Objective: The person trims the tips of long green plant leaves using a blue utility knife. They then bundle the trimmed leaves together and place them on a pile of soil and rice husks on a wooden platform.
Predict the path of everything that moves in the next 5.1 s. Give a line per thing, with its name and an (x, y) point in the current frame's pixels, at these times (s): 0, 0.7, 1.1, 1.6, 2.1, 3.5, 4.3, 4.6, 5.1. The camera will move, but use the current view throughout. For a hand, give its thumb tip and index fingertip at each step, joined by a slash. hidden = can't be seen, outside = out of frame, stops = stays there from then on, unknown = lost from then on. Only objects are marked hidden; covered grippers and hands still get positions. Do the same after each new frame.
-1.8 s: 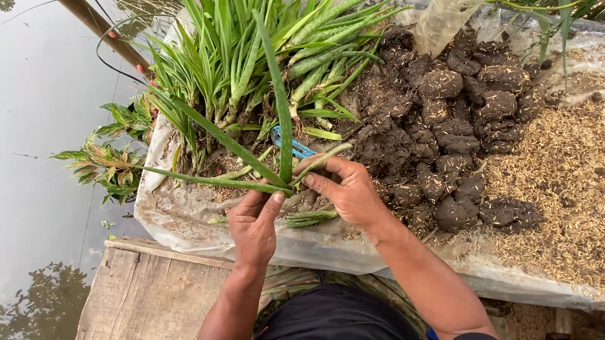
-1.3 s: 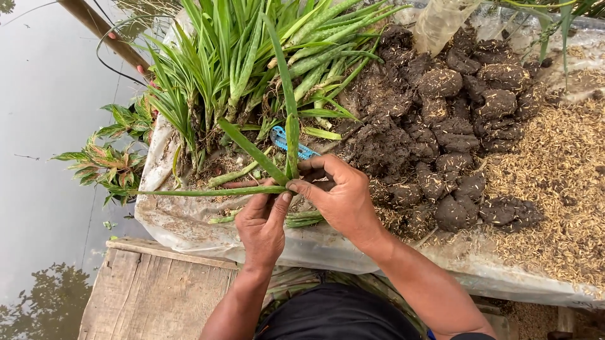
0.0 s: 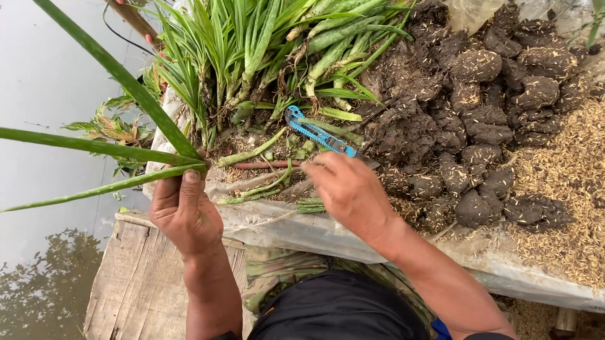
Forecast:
bunch of long aloe leaves: (151, 142) (152, 147) (161, 146) (176, 142) (182, 145) (187, 145) (174, 147) (165, 150) (157, 152)
thin limp leaf scrap: (255, 196) (232, 205) (323, 144) (326, 144) (322, 166) (320, 179) (332, 172) hidden hidden
left hand: (192, 173)/(177, 157) (198, 176)/(181, 162) (210, 174)/(194, 158) (220, 175)/(206, 159) (227, 177)/(213, 161) (227, 177)/(214, 161) (214, 179)/(203, 164) (206, 180)/(193, 164) (201, 181)/(187, 166)
right hand: (316, 173)/(305, 165) (248, 203)/(247, 204) (339, 126)/(343, 107) (335, 151)/(336, 139) (346, 184)/(342, 176) (331, 203)/(329, 184) (328, 210)/(324, 195) (317, 178)/(315, 165) (277, 141)/(274, 145)

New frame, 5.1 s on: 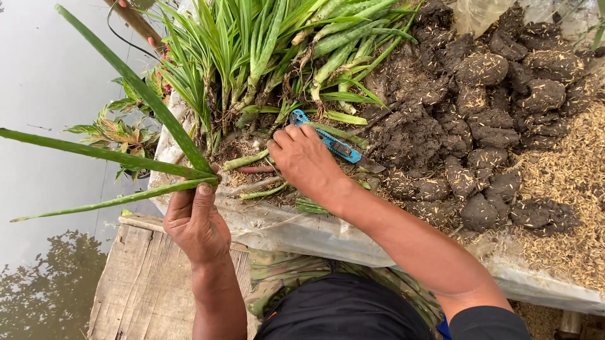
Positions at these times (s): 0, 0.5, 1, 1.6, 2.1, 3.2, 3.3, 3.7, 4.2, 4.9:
bunch of long aloe leaves: (161, 159) (165, 157) (167, 158) (177, 153) (201, 154) (242, 154) (248, 154) (266, 157) stops
curved pale green aloe leaf: (249, 160) (243, 160) (278, 169) (278, 174) (276, 193) (375, 168) (371, 172) (343, 162) (333, 183) (393, 152)
left hand: (204, 187)/(191, 172) (208, 187)/(194, 171) (207, 187)/(193, 173) (219, 183)/(204, 169) (239, 185)/(225, 169) (273, 188)/(261, 169) (278, 189)/(266, 169) (294, 191)/(283, 168) stops
right hand: (279, 146)/(276, 150) (271, 162)/(268, 157) (301, 159)/(292, 162) (286, 171)/(287, 158) (297, 180)/(289, 172) (319, 163)/(357, 106) (315, 163)/(369, 105) (318, 157)/(322, 145) (307, 188)/(308, 164) (336, 181)/(340, 172)

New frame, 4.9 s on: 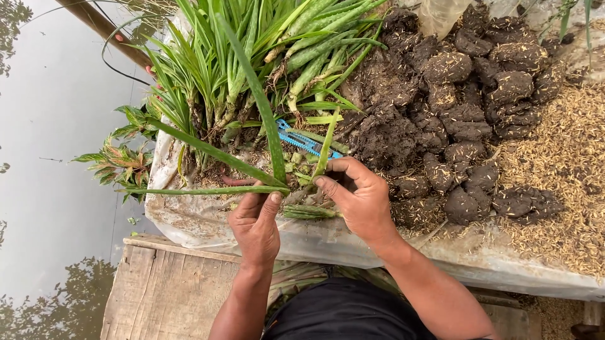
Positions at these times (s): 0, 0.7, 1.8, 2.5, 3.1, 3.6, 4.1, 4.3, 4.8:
bunch of long aloe leaves: (251, 168) (261, 167) (267, 167) (276, 170) (274, 170) (276, 171) (275, 171) (281, 166) (290, 162)
left hand: (279, 195)/(266, 175) (286, 191)/(273, 171) (289, 189)/(280, 170) (297, 191)/(288, 171) (298, 195)/(289, 176) (295, 197)/(287, 178) (299, 201)/(294, 185) (300, 198)/(294, 181) (302, 193)/(301, 179)
right hand: (317, 182)/(320, 172) (321, 169)/(321, 165) (288, 193)/(293, 167) (308, 180)/(306, 168) (310, 171)/(305, 172) (303, 184)/(300, 170) (307, 185)/(301, 177) (305, 189)/(302, 175) (306, 189)/(306, 175)

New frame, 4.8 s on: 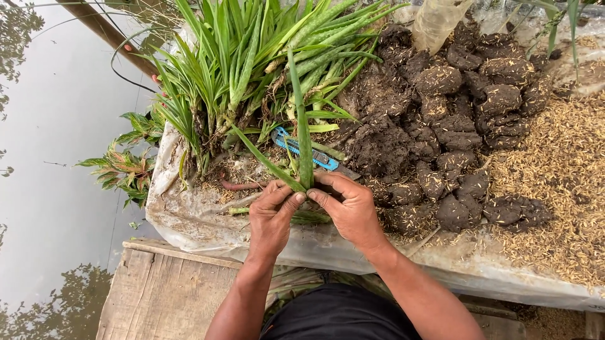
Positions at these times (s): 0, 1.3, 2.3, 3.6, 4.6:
bunch of long aloe leaves: (293, 165) (300, 158) (301, 167) (307, 160) (306, 167)
left hand: (304, 196)/(303, 182) (311, 192)/(306, 179) (312, 195)/(306, 178) (308, 184)/(297, 171) (319, 196)/(313, 186)
right hand: (308, 192)/(308, 178) (312, 195)/(317, 173) (326, 188)/(327, 177) (326, 187)/(328, 177) (326, 189)/(325, 182)

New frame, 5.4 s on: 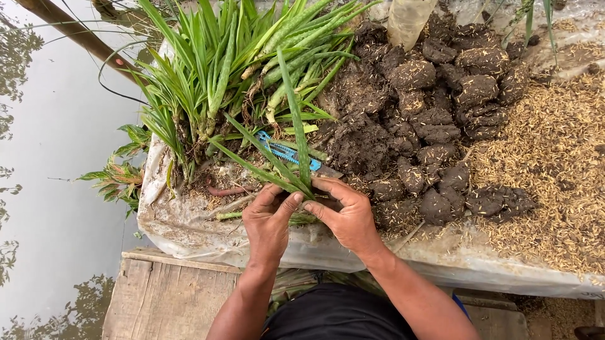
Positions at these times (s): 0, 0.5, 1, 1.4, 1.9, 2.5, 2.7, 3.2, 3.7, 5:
bunch of long aloe leaves: (286, 168) (285, 168) (286, 172) (287, 172) (299, 183) (310, 160) (313, 160) (304, 175) (308, 169) (317, 164)
slender light green aloe leaf: hidden hidden hidden hidden hidden hidden (312, 141) (327, 141) stops
right hand: (303, 203)/(310, 181) (308, 207)/(308, 181) (311, 209)/(311, 182) (307, 210)/(310, 184) (313, 198)/(312, 180) (311, 202)/(312, 192) (321, 192)/(322, 184) (313, 201)/(311, 195) (318, 192)/(313, 191) (313, 198)/(318, 199)

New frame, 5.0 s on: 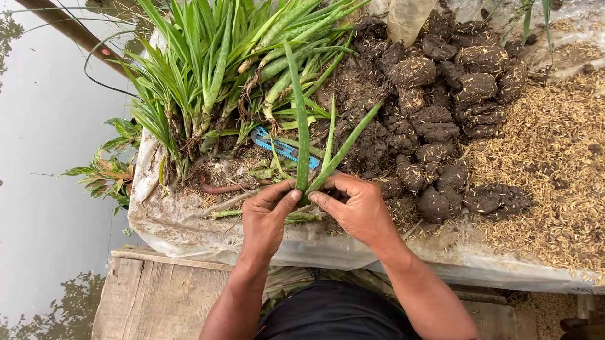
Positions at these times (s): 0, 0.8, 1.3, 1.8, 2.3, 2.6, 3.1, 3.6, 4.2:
bunch of long aloe leaves: (315, 161) (341, 164) (337, 162) (319, 164) (312, 168) (315, 166) (311, 166) (315, 162) (300, 158)
slender light green aloe leaf: (330, 138) (330, 138) (330, 138) (330, 138) (330, 138) (330, 138) (330, 138) (330, 138) (327, 150)
left hand: (298, 193)/(298, 181) (309, 200)/(303, 176) (304, 197)/(303, 182) (302, 194)/(299, 185) (293, 195)/(292, 185) (300, 194)/(298, 182) (296, 194)/(295, 184) (311, 202)/(303, 185) (304, 198)/(294, 182)
right hand: (311, 196)/(317, 197) (308, 197)/(307, 187) (311, 197)/(309, 191) (313, 192)/(310, 189) (320, 185)/(318, 183) (315, 188)/(312, 186) (309, 192)/(308, 189) (308, 194)/(310, 188) (328, 182)/(328, 170)

